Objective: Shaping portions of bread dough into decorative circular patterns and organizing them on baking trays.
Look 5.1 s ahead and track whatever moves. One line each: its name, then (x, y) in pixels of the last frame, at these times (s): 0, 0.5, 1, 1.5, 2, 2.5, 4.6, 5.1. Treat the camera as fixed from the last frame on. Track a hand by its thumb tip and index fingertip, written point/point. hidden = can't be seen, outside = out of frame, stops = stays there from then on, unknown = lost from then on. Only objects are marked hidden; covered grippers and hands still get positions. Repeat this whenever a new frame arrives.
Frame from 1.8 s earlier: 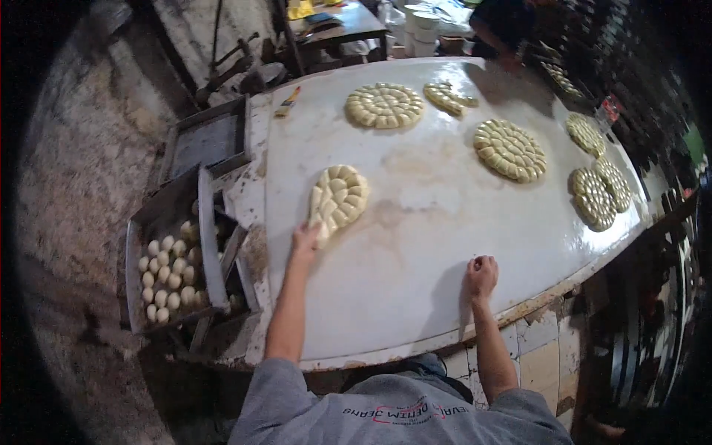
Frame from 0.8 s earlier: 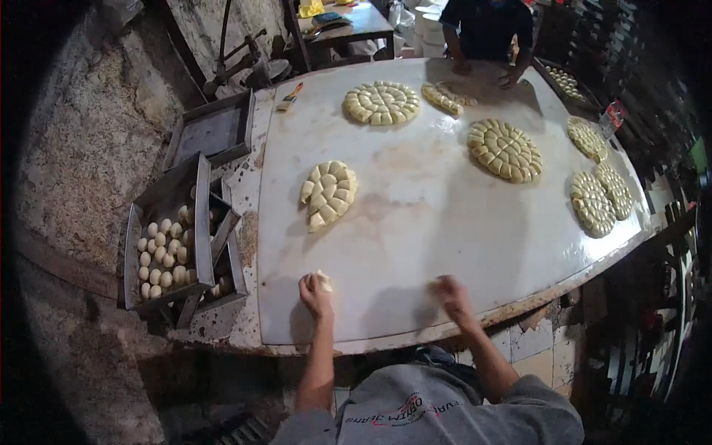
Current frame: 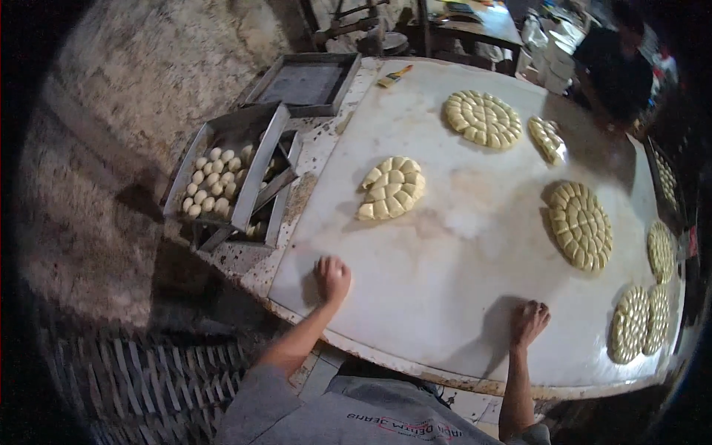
segmented dough round: (392, 187) (392, 187) (392, 187) (392, 187) (392, 187) (401, 191) (403, 197) (403, 197)
small dough ball: (340, 264) (333, 264) (242, 175) (213, 162) (213, 162) hidden hidden hidden
small dough ball: hidden hidden hidden (271, 85) (257, 139) stops
small dough ball: hidden hidden hidden hidden hidden hidden (371, 286) (348, 288)
left hand: (347, 268)/(344, 265) (338, 264)/(333, 264) (219, 179)/(221, 165) (179, 195)/(195, 181) (344, 284)/(345, 270) (400, 217)/(390, 216) (383, 284)/(381, 284) (353, 301)/(358, 291)
right hand: (524, 308)/(531, 305) (524, 308)/(528, 306) (498, 319)/(501, 314) (232, 103)/(245, 88) (460, 301)/(464, 301) (460, 295)/(463, 296) (482, 307)/(485, 305) (506, 314)/(513, 313)

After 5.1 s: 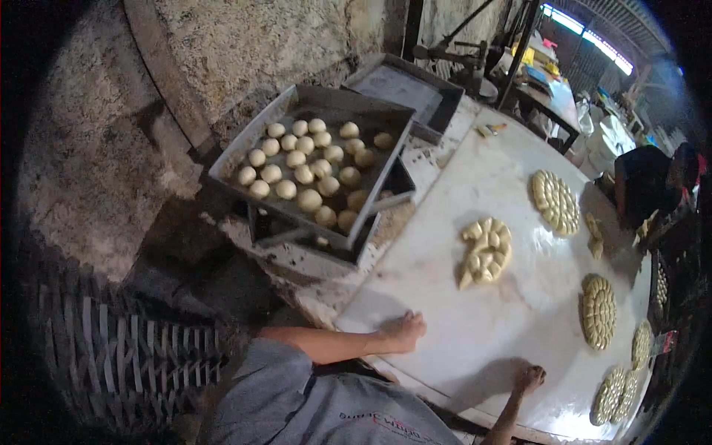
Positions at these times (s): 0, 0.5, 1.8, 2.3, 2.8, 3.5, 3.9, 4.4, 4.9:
small dough ball: (409, 326) (258, 119) hidden hidden hidden hidden hidden (290, 117) hidden
small dough ball: hidden (463, 266) (371, 128) stops
small dough ball: hidden hidden (479, 234) (410, 338) (412, 374) (411, 335) (424, 320) (409, 327) (305, 114)
small dough ball: hidden hidden hidden hidden (510, 376) hidden hidden hidden (459, 222)
left hand: (413, 341)/(419, 331) (279, 118)/(273, 111) (479, 225)/(470, 218) (415, 344)/(407, 336) (412, 386)/(430, 369) (420, 335)/(417, 331) (431, 316)/(429, 317) (405, 334)/(413, 329) (310, 113)/(302, 98)
right hand: (526, 368)/(532, 368) (466, 264)/(465, 249) (488, 372)/(491, 372) (453, 343)/(454, 340) (514, 378)/(511, 380) (506, 384)/(513, 380) (521, 356)/(525, 355) (527, 363)/(530, 363) (436, 220)/(451, 195)

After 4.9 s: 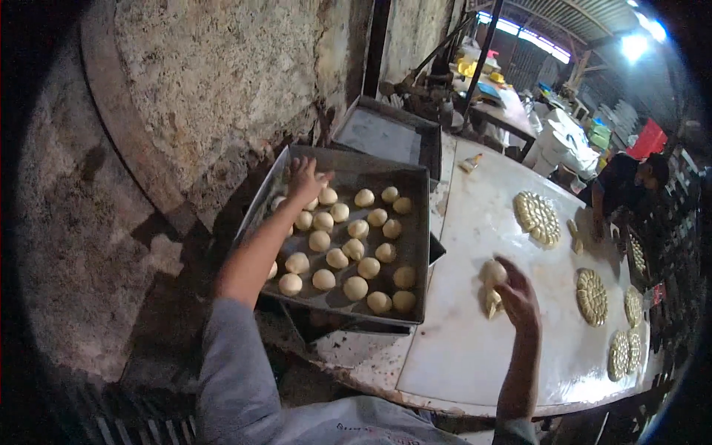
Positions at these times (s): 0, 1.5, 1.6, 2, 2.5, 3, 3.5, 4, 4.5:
small dough ball: (494, 273) hidden hidden hidden hidden hidden (357, 181) stops
small dough ball: hidden (460, 304) (455, 315) (456, 372) (472, 351) (431, 352) (466, 383) (301, 170) (309, 172)
small dough ball: hidden hidden hidden hidden (551, 373) (544, 360) (535, 343) (521, 319) (383, 180)
left hand: (325, 179)/(315, 163) (465, 297)/(451, 293) (463, 312)/(450, 308) (464, 367)/(454, 365) (480, 336)/(474, 331) (439, 350)/(437, 348) (466, 386)/(469, 374) (321, 177)/(310, 160) (330, 378)/(363, 361)
right hand: (497, 286)/(498, 259) (523, 362)/(523, 364) (521, 359)/(522, 362) (461, 384)/(461, 374) (553, 364)/(558, 361) (552, 372)/(555, 369) (542, 375)/(544, 371) (523, 328)/(530, 310) (408, 182)/(428, 161)

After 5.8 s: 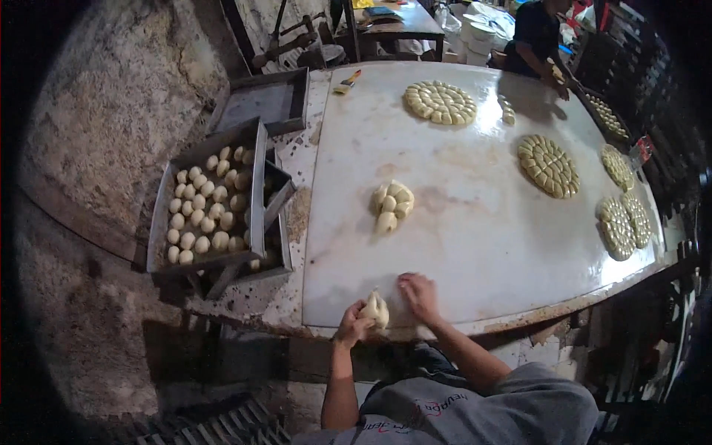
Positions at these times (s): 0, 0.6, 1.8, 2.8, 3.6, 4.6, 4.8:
segmented dough round: (392, 205) (392, 205) (392, 205) hidden (384, 206) (377, 222) (364, 227)
small dough ball: (374, 311) (381, 301) (359, 273) (180, 241) stops
small dough ball: hidden (498, 284) hidden (275, 67) hidden hidden hidden
left hand: (368, 321)/(369, 309) (390, 303)/(378, 292) (368, 269)/(363, 265) (164, 262)/(180, 232) (386, 191)/(372, 187) (341, 312)/(339, 314) (345, 321)/(347, 310)
right hand: (401, 285)/(400, 282) (504, 283)/(508, 271) (518, 239)/(520, 237) (218, 99)/(228, 68) (476, 285)/(478, 284) (356, 233)/(364, 231) (344, 269)/(343, 266)

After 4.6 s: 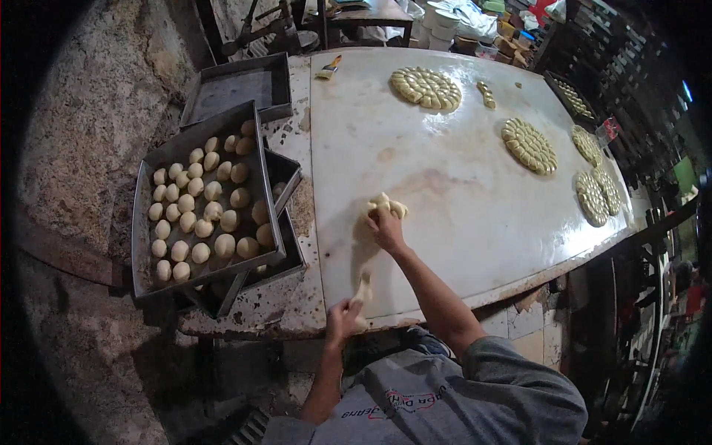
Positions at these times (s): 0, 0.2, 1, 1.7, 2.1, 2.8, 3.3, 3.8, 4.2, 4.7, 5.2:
segmented dough round: (387, 208) (379, 214) (379, 214) (379, 214) (379, 214) (379, 214) (380, 214) (398, 225) hidden hidden hidden
small dough ball: (359, 303) (368, 310) (433, 257) (346, 270) (287, 283) (145, 272) stops
small dough ball: hidden hidden hidden hidden hidden hidden hidden hidden (389, 246) (360, 226) (401, 289)
small dough ball: hidden hidden hidden hidden hidden hidden hidden hidden hidden (570, 294) (463, 224)
left hand: (361, 304)/(356, 306) (374, 311)/(369, 300) (437, 252)/(434, 254) (347, 262)/(344, 263) (291, 286)/(289, 266) (209, 358)/(232, 336) (372, 203)/(358, 201) (371, 222)/(366, 215) (381, 239)/(375, 233) (353, 231)/(355, 222) (410, 284)/(404, 278)
right hand: (364, 222)/(370, 219) (363, 259)/(357, 256) (478, 235)/(481, 231) (517, 217)/(518, 216) (512, 241)/(515, 235) (268, 171)/(270, 150) (461, 242)/(462, 244) (437, 251)/(429, 246) (473, 209)/(470, 204) (572, 289)/(557, 297) (498, 265)/(502, 256)

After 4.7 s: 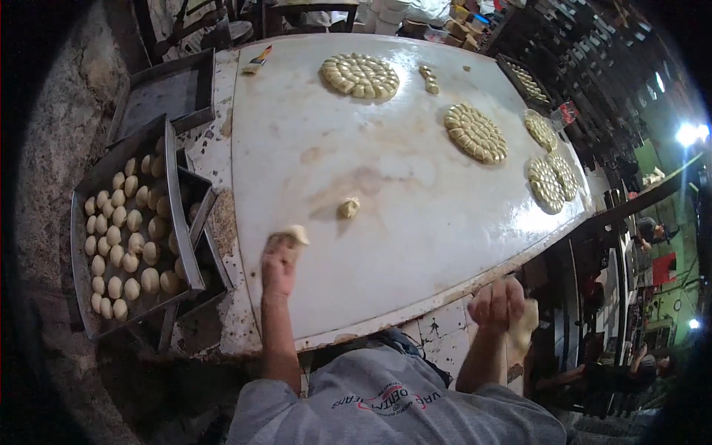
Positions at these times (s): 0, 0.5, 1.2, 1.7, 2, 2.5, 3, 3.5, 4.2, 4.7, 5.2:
small dough ball: (291, 237) (341, 299) (315, 312) (291, 324) (100, 271) (108, 263) stops
small dough ball: hidden (455, 261) (424, 249) (394, 238) (376, 231) (131, 307) hidden hidden hidden hidden (131, 307)
small dough ball: (349, 208) (349, 208) (349, 208) (349, 208) (349, 208) (349, 208) (349, 208) (332, 222) (308, 241) (276, 274) (194, 346)
small dough ball: (523, 323) (405, 229) (405, 229) (405, 229) (405, 229) (405, 229) (405, 229) hidden hidden (468, 237) (461, 246)
left hand: (283, 243)/(285, 233) (351, 294)/(343, 288) (285, 262)/(283, 266) (291, 339)/(296, 316) (108, 279)/(99, 262) (144, 406)/(155, 381) (347, 288)/(329, 249) (315, 231)/(312, 228) (292, 243)/(288, 244) (282, 263)/(280, 265) (228, 333)/(236, 310)
right hand: (527, 311)/(509, 319) (448, 268)/(452, 257) (463, 210)/(466, 207) (460, 230)/(464, 222) (382, 234)/(382, 213) (144, 318)/(146, 296) (410, 232)/(430, 226) (431, 252)/(437, 250) (449, 229)/(450, 227) (461, 235)/(464, 234) (454, 244)/(461, 238)

